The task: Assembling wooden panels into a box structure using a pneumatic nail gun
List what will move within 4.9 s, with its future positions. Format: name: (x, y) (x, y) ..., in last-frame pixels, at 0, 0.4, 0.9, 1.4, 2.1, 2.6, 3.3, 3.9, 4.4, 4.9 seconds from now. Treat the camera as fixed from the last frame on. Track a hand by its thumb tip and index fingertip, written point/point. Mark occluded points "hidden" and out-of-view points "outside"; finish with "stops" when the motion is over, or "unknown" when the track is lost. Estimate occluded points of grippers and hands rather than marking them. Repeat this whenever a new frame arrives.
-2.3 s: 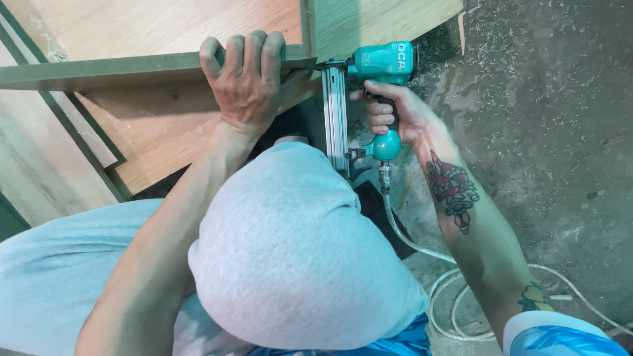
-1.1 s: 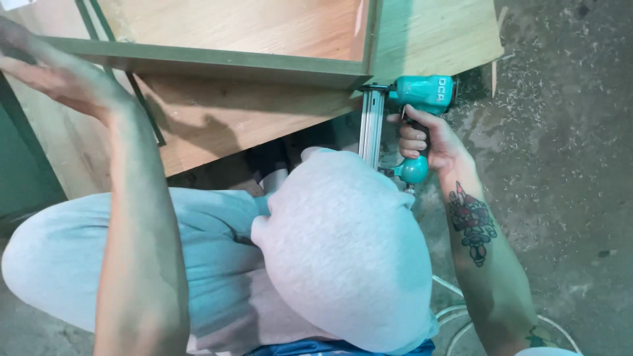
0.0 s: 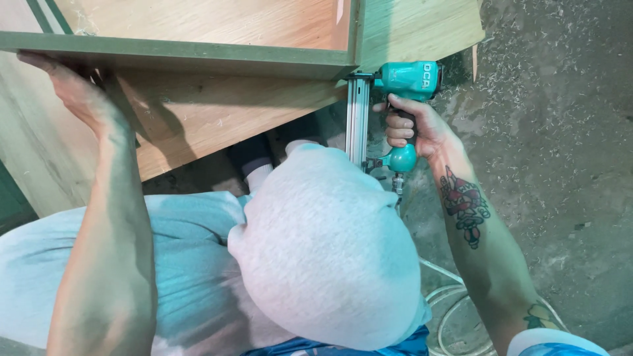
teal pneumatic nail gun: (394, 93) (393, 91) (378, 83) (362, 85) (400, 89) (404, 85) (402, 88) (395, 88) (393, 90) outside
L-shaped wooden panel assembly: (203, 57) (203, 57) (195, 60) (218, 67) (211, 69) (205, 70) (206, 73) (204, 72) (204, 67) (199, 57)
left hand: (49, 76)/(38, 44) (64, 80)/(40, 51) (104, 66)/(53, 48) (152, 70)/(52, 53) (128, 81)/(55, 56) (121, 82)/(52, 61) (129, 87)/(54, 67) (134, 87)/(53, 65) (132, 83)/(50, 61) (320, 108)/(313, 98)
right hand: (394, 97)/(380, 108) (394, 95)/(379, 106) (393, 91)/(379, 103) (394, 93)/(378, 105) (391, 100)/(376, 110) (392, 96)/(376, 107) (391, 99)/(376, 110) (389, 99)/(379, 111) (392, 97)/(377, 107) (439, 25)/outside

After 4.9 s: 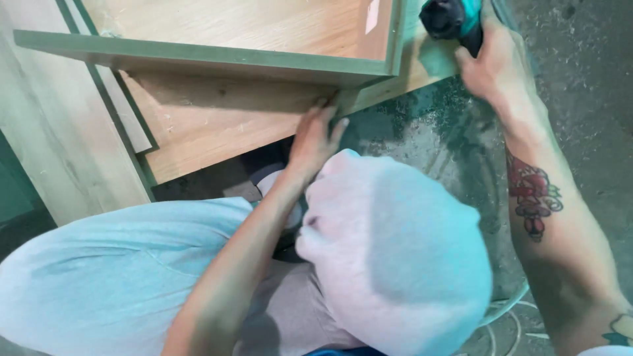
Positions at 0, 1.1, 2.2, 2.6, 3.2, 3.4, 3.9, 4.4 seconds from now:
teal pneumatic nail gun: (470, 22) outside outside outside (505, 7) (542, 27) (552, 104) (508, 107)
L-shaped wooden panel assembly: (252, 69) (252, 69) (252, 69) (252, 69) (252, 69) (252, 69) (258, 55) (262, 58)
left hand: (344, 122)/(337, 112) (396, 107)/(385, 88) (388, 101)/(383, 110) (390, 110)/(381, 115) (417, 133)/(412, 103) (416, 117)/(419, 77) (388, 78)/(383, 61) (387, 79)/(385, 62)
right hand: (466, 51)/(473, 19) (437, 29)/outside (413, 81)/(440, 78) (421, 88)/(435, 78) (440, 42)/outside (458, 56)/(490, 26) (470, 113)/(460, 122) (444, 117)/(433, 126)

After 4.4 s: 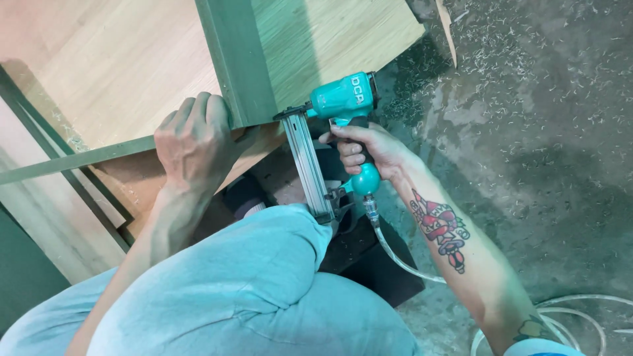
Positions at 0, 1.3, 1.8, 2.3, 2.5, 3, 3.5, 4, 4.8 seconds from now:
teal pneumatic nail gun: (331, 122) (329, 125) (326, 129) (316, 129) (313, 131) (315, 134) (376, 126) (370, 149) (396, 170)
L-shaped wooden panel assembly: (133, 148) (135, 144) (134, 146) (134, 143) (134, 144) (139, 143) (132, 147) (124, 150) (116, 150)
left hand: (250, 119)/(220, 117) (241, 116)/(220, 113) (239, 116)/(220, 111) (238, 104)/(218, 105) (229, 101)/(219, 102) (234, 108)/(217, 102) (250, 112)/(215, 106) (250, 122)/(212, 111) (236, 111)/(209, 101)
right hand: (336, 127)/(328, 139) (334, 122)/(323, 135) (333, 121)/(330, 136) (337, 120)/(319, 135) (335, 121)/(319, 137) (335, 120)/(314, 134) (382, 113)/(363, 119) (364, 151)/(357, 150) (394, 162)/(383, 146)

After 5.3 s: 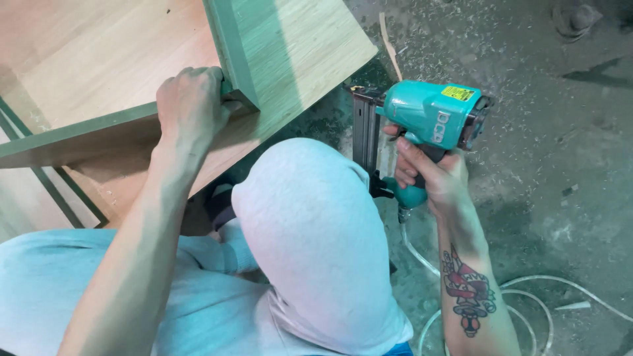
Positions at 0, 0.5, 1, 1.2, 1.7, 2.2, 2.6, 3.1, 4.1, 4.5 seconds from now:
teal pneumatic nail gun: (408, 129) outside outside outside (589, 178) (527, 140) (478, 136) (414, 169) (429, 134) (436, 127)
L-shaped wooden panel assembly: (124, 129) (84, 153) stops
left hand: (235, 106)/(218, 93) (409, 163)/(396, 13) (391, 235)/(373, 159) (370, 245)/(343, 186) (317, 323)/(292, 193) (140, 329)/(266, 164) outside/(244, 154) (41, 282)/(168, 162) (311, 242)/(250, 180) (252, 266)/(239, 232)
right hand: (399, 138)/(391, 137) outside/(628, 25) outside outside (592, 192)/(590, 199) (528, 173)/(509, 104) (490, 173)/(464, 97) (436, 183)/(432, 246) (458, 151)/(412, 128) (472, 137)/(418, 114)

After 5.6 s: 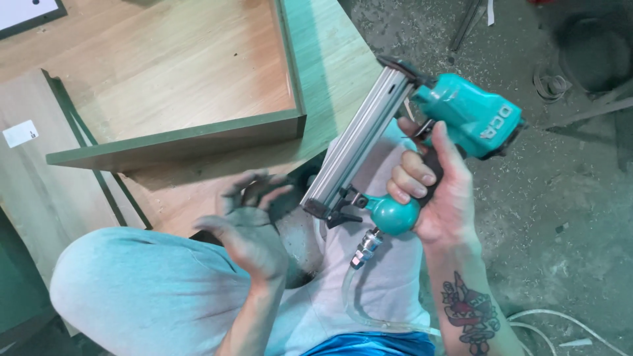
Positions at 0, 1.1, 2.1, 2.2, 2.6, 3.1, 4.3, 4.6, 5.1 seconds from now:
teal pneumatic nail gun: (419, 125) (412, 133) (416, 135) (415, 135) (410, 146) (398, 159) (406, 158) (400, 160) (391, 161)
left hand: (197, 222)/(252, 174) (335, 214)/(317, 174) (314, 249)/(293, 215) (313, 247)/(293, 213) (317, 288)/(305, 228) (325, 202)/(306, 145) (342, 270)/(312, 191) (198, 311)/(260, 260) (198, 287)/(265, 235)
right hand: (441, 129)/(398, 123) (438, 137)/(395, 131) (445, 138)/(399, 136) (444, 138)/(399, 136) (436, 147)/(394, 147) (422, 157)/(381, 159) (428, 157)/(387, 160) (423, 159)/(381, 161) (412, 162)/(370, 167)

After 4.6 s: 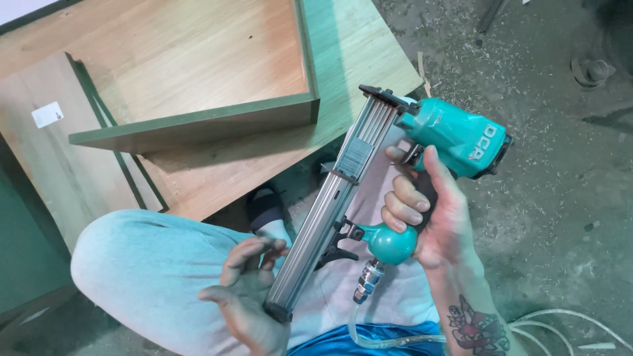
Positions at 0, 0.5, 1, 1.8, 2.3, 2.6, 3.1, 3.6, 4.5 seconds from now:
teal pneumatic nail gun: (409, 151) (399, 153) (419, 135) (410, 79) (443, 89) hidden hidden hidden hidden
L-shaped wooden panel assembly: (222, 122) (222, 122) (222, 122) (222, 122) (222, 122) (222, 122) (222, 122) (259, 117) (383, 105)
left hand: (199, 294)/(262, 247) (198, 272)/(267, 223) (220, 227)/(259, 194) (69, 262)/(25, 239) outside/(44, 335) (74, 334)/(41, 316) (87, 301)/(61, 294) (172, 160)/(153, 109) (315, 190)/(318, 180)
right hand: (435, 151)/(390, 152) (422, 154)/(377, 158) (458, 129)/(402, 130) (407, 110)/(404, 65) (404, 100)/(399, 67) (474, 102)/(478, 72) (466, 86)/(474, 66) (321, 44)/(332, 35) (367, 24)/(379, 16)

